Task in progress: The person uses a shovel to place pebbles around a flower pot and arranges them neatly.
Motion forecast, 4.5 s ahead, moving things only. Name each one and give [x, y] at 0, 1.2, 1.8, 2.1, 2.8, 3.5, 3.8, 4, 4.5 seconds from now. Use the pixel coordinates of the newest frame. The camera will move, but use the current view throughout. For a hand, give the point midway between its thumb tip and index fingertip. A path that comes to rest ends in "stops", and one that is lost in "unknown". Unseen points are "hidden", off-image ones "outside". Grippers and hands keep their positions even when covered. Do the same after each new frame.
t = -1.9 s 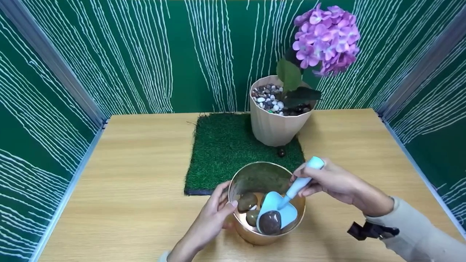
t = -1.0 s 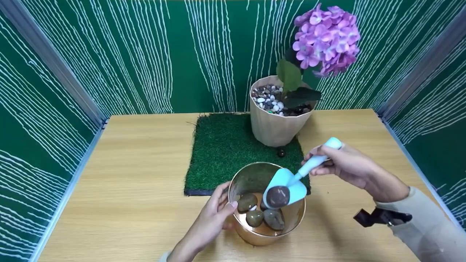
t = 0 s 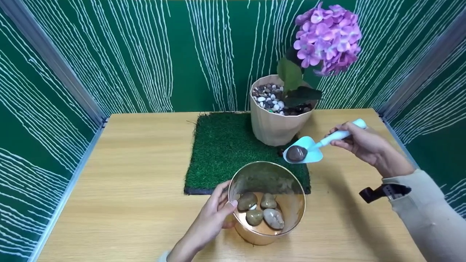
light blue shovel: [319, 145] [320, 148] [323, 143] [326, 142] [338, 135] [329, 143] [309, 159] [294, 170] [268, 189]
right hand: [343, 128] [341, 139] [342, 134] [347, 133] [365, 124] [358, 127] [332, 143] [313, 154] [281, 179]

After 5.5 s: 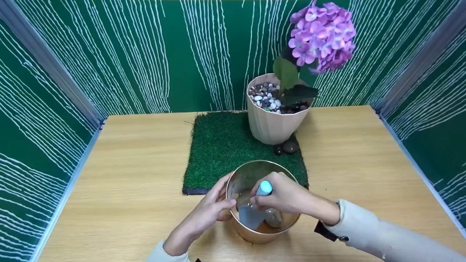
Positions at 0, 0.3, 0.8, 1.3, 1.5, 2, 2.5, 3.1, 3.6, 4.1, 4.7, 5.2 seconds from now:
light blue shovel: [257, 206] [258, 207] [261, 210] [263, 205] [266, 202] [273, 199] [277, 197] [281, 190] [295, 168] [310, 148] [305, 145] [298, 147]
small orange pebble: hidden hidden hidden hidden hidden [252, 228] [255, 228] [255, 219] [267, 190] [279, 162] [275, 152] [271, 150]
right hand: [261, 200] [263, 201] [265, 205] [271, 194] [277, 188] [287, 179] [292, 174] [298, 167] [317, 146] [334, 128] [328, 131] [321, 136]

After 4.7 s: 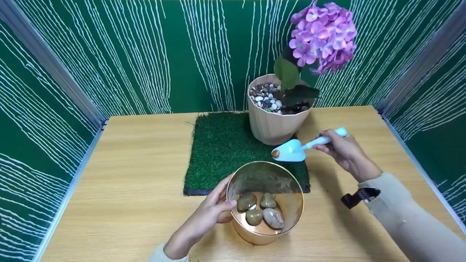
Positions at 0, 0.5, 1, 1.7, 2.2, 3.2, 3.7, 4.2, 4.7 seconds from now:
light blue shovel: [306, 146] [300, 148] [297, 150] [303, 150] [316, 145] [272, 183] [263, 197] [263, 203] [263, 207]
small orange pebble: [276, 154] [271, 151] [267, 150] [262, 148] stops
olive green pebble: [254, 217] [254, 217] [254, 217] [254, 217] [254, 217] [254, 217] [254, 217] [254, 227] [256, 232]
right hand: [329, 132] [322, 137] [318, 140] [326, 139] [344, 131] [282, 178] [269, 194] [267, 201] [266, 204]

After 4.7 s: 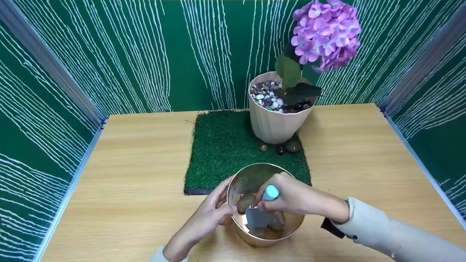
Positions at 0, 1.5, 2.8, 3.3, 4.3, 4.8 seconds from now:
light blue shovel: [264, 207] [268, 206] [276, 201] [279, 201] [295, 172] [307, 151]
olive green pebble: [257, 232] [255, 233] [258, 228] [260, 228] [271, 194] [278, 165]
right hand: [267, 204] [276, 196] [291, 180] [294, 178] [316, 149] [329, 131]

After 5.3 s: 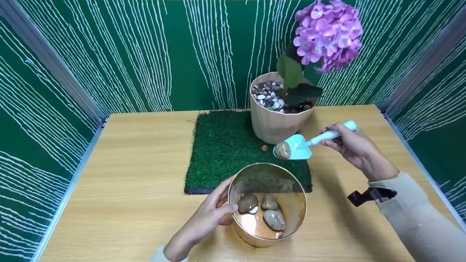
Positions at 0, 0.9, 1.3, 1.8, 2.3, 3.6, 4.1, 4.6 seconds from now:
light blue shovel: [310, 143] [300, 154] [300, 154] [300, 154] [302, 155] [298, 150] [301, 156] [316, 138]
olive green pebble: [282, 151] [274, 154] [273, 153] [273, 149] [271, 146] hidden [268, 154] [271, 154]
right hand: [335, 126] [322, 143] [321, 145] [321, 145] [323, 144] [320, 143] [324, 148] [344, 125]

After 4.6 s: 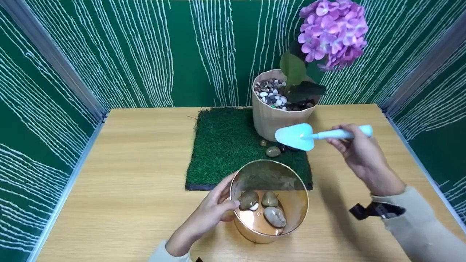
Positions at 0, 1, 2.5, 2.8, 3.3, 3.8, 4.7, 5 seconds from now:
light blue shovel: [318, 136] [288, 178] [280, 197] [276, 205] [274, 205] [274, 203] [271, 207] [270, 207]
gray oval pebble: [275, 217] [275, 217] [275, 217] [272, 227] [270, 230] stops
right hand: [347, 123] [298, 174] [283, 203] [282, 203] [278, 202] [278, 201] [276, 205] [276, 201]

